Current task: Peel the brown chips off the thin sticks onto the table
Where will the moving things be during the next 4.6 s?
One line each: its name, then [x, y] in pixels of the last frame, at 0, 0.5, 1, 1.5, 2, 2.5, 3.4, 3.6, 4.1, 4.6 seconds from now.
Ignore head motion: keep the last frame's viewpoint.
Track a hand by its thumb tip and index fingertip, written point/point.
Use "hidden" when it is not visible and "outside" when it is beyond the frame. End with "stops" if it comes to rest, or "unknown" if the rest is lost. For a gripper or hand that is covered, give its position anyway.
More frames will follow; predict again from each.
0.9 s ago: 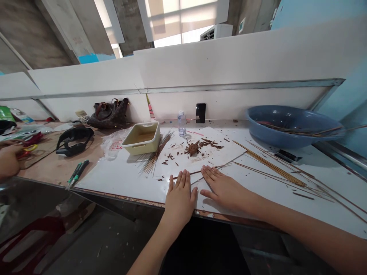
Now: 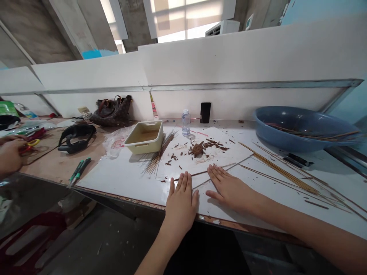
thin brown-coated stick: [201, 173] [202, 174] [194, 175] [197, 175] [211, 170] [209, 168] [204, 163] [201, 162] [205, 166] [204, 167]
left hand: [195, 187]/[191, 173] [196, 189]/[190, 175] [193, 194]/[190, 178] [187, 183]/[190, 176] [211, 169]/[209, 165] [211, 168]/[206, 166] [205, 165]/[211, 162] [205, 165]/[211, 161] [208, 167]/[211, 168] [209, 169]/[212, 169]
right hand: [205, 190]/[204, 167] [206, 193]/[206, 169] [209, 195]/[206, 170] [220, 169]/[214, 161] [225, 167]/[224, 169] [227, 163]/[227, 166] [224, 166]/[220, 164] [225, 166]/[220, 164] [225, 168]/[217, 165] [221, 170]/[216, 164]

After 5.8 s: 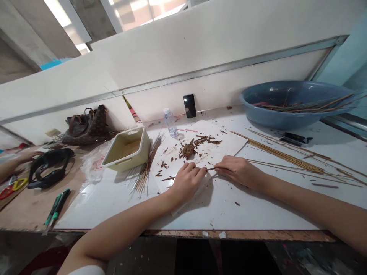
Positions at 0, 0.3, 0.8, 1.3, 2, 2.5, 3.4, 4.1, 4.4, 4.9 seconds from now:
thin brown-coated stick: [197, 172] [197, 171] [197, 171] [196, 169] [197, 169] [196, 168] [194, 178] [190, 184] [198, 181] [196, 181]
left hand: [203, 173]/[205, 172] [202, 172]/[206, 171] [201, 172]/[205, 172] [201, 170]/[202, 171] [197, 170]/[205, 167] [196, 170]/[204, 169] [190, 188]/[183, 174] [189, 194]/[184, 176] [197, 196]/[189, 179] [196, 193]/[186, 177]
right hand: [218, 171]/[214, 171] [219, 172]/[211, 167] [220, 170]/[212, 166] [220, 170]/[212, 166] [219, 167]/[215, 165] [220, 165]/[216, 165] [205, 194]/[202, 165] [206, 198]/[203, 169] [205, 200]/[200, 173] [200, 203]/[199, 174]

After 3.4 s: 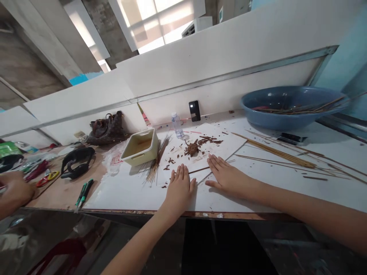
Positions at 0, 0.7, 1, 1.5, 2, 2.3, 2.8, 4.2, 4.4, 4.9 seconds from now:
left hand: [193, 180]/[187, 168] [192, 183]/[188, 169] [199, 185]/[193, 172] [198, 183]/[190, 170] [199, 187]/[191, 174] [195, 178]/[188, 168] [194, 179]/[190, 169] [197, 184]/[190, 172] [194, 178]/[187, 168] [198, 187]/[191, 175]
right hand: [206, 184]/[204, 160] [207, 187]/[205, 164] [206, 189]/[202, 167] [201, 191]/[202, 168] [202, 192]/[203, 169] [198, 184]/[201, 163] [202, 183]/[202, 164] [209, 189]/[206, 164] [206, 180]/[203, 161] [214, 189]/[209, 166]

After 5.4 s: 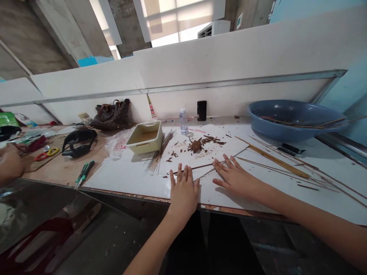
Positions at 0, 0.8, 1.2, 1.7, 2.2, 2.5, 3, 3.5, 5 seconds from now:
thin brown-coated stick: [197, 167] [194, 167] [193, 165] [194, 167] [194, 166] [195, 165] [193, 167] [188, 167] [189, 165]
left hand: [196, 177]/[190, 166] [193, 176]/[189, 165] [191, 173]/[188, 162] [193, 175]/[188, 164] [193, 175]/[189, 163] [193, 172]/[187, 162] [185, 174]/[180, 160] [170, 167]/[172, 161] [176, 169]/[178, 170]
right hand: [211, 180]/[209, 162] [211, 180]/[211, 160] [209, 176]/[209, 158] [211, 179]/[210, 160] [210, 178]/[210, 158] [210, 177]/[210, 159] [209, 176]/[207, 160] [204, 165]/[200, 166] [208, 159]/[205, 161]

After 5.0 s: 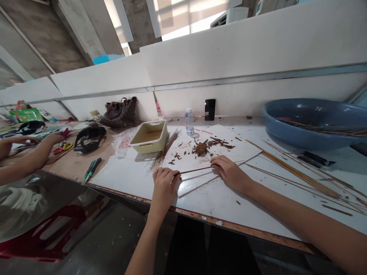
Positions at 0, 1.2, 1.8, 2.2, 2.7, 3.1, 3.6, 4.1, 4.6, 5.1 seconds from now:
thin brown-coated stick: [192, 171] [203, 166] [204, 170] [203, 173] [202, 168] [202, 170] [201, 168] [200, 168] [198, 171] [198, 170]
left hand: [178, 174]/[180, 175] [196, 167]/[196, 158] [201, 179]/[201, 165] [198, 181]/[198, 167] [196, 179]/[193, 166] [196, 179]/[192, 167] [195, 177]/[189, 165] [191, 176]/[187, 164] [190, 178]/[186, 166] [189, 179]/[184, 167]
right hand: [214, 166]/[210, 168] [214, 165]/[210, 167] [200, 184]/[198, 165] [200, 186]/[198, 168] [201, 185]/[202, 165] [200, 186]/[202, 166] [200, 183]/[204, 164] [199, 182]/[206, 164] [200, 183]/[205, 165] [201, 186]/[206, 167]

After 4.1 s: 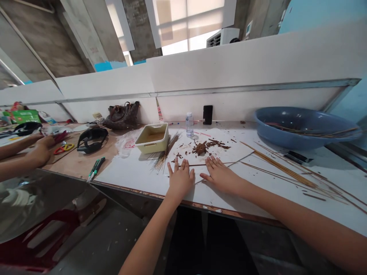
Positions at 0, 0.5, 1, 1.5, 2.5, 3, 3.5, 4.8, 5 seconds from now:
thin brown-coated stick: [200, 165] [199, 168] [198, 168] [199, 169] [202, 170] [206, 171] [205, 171] [203, 169] [203, 167]
left hand: [193, 172]/[189, 162] [192, 173]/[187, 164] [191, 175]/[186, 165] [191, 176]/[186, 166] [194, 185]/[187, 174] [205, 181]/[200, 169] [202, 180]/[198, 168] [198, 176]/[194, 166] [197, 174]/[194, 163]
right hand: [200, 177]/[205, 162] [201, 179]/[205, 163] [201, 181]/[206, 166] [202, 183]/[207, 167] [205, 192]/[209, 172] [199, 186]/[203, 170] [199, 187]/[203, 169] [201, 185]/[206, 166] [200, 181]/[206, 164]

